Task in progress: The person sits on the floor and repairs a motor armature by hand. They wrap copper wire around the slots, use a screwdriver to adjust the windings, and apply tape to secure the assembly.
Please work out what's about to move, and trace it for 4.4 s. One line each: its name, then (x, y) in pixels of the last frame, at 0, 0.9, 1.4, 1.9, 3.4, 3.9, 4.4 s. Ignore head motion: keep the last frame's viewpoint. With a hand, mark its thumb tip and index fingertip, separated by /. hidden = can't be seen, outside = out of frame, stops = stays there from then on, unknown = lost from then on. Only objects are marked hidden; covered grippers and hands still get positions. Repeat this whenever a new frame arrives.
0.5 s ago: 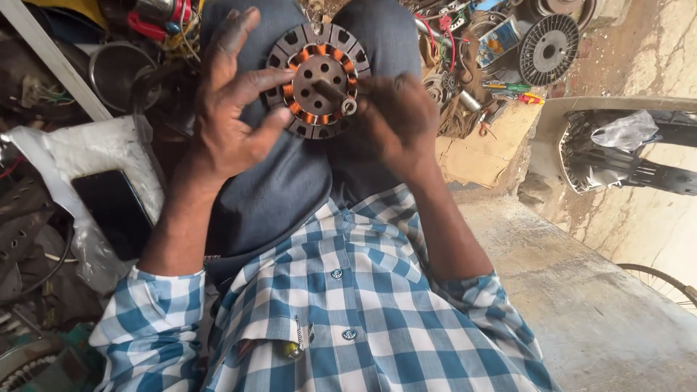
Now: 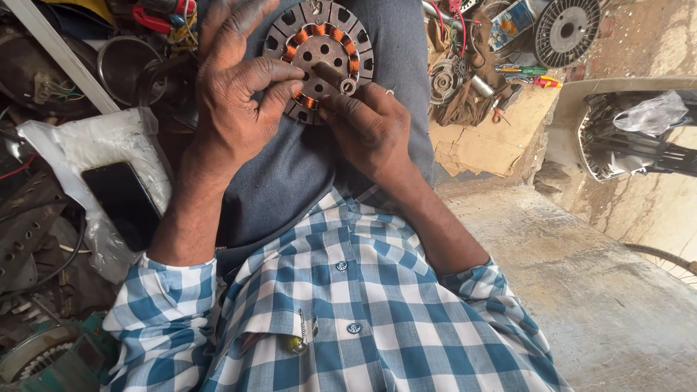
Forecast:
round motor armature with copper windings and shaft: (319, 62) (331, 69) (380, 80) (339, 61) outside (458, 145) (473, 173)
left hand: (311, 81)/(298, 78) (311, 137)/(329, 124) unknown
right hand: (323, 110)/(328, 91) (368, 90)/(375, 75) (337, 109)/(346, 51) (335, 102)/(346, 64) (399, 33)/(396, 6) (510, 183)/(465, 125) (535, 188)/(479, 149)

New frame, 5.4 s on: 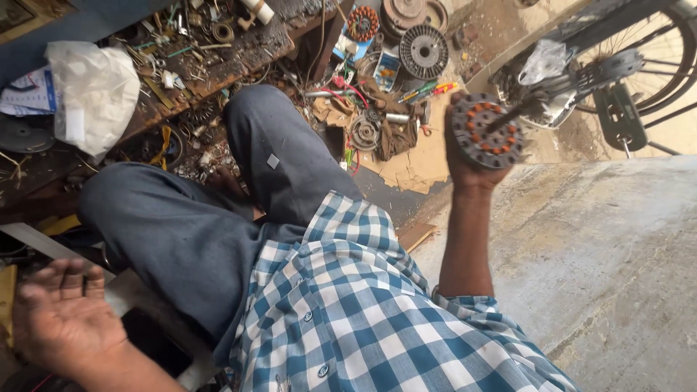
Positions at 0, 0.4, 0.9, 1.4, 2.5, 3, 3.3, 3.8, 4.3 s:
round motor armature with copper windings and shaft: (487, 131) (512, 147) (478, 129) (486, 24) outside outside outside hidden hidden
left hand: (39, 287)/(59, 277) (254, 37)/outside outside outside (117, 187)/(128, 162) (171, 179)/(171, 155) (183, 176)/(181, 153) (194, 166)/(194, 145) (178, 184)/(175, 168)
right hand: (516, 122)/(489, 96) (541, 135)/(518, 108) (501, 115)/(464, 93) (522, 10)/outside outside outside outside outside outside

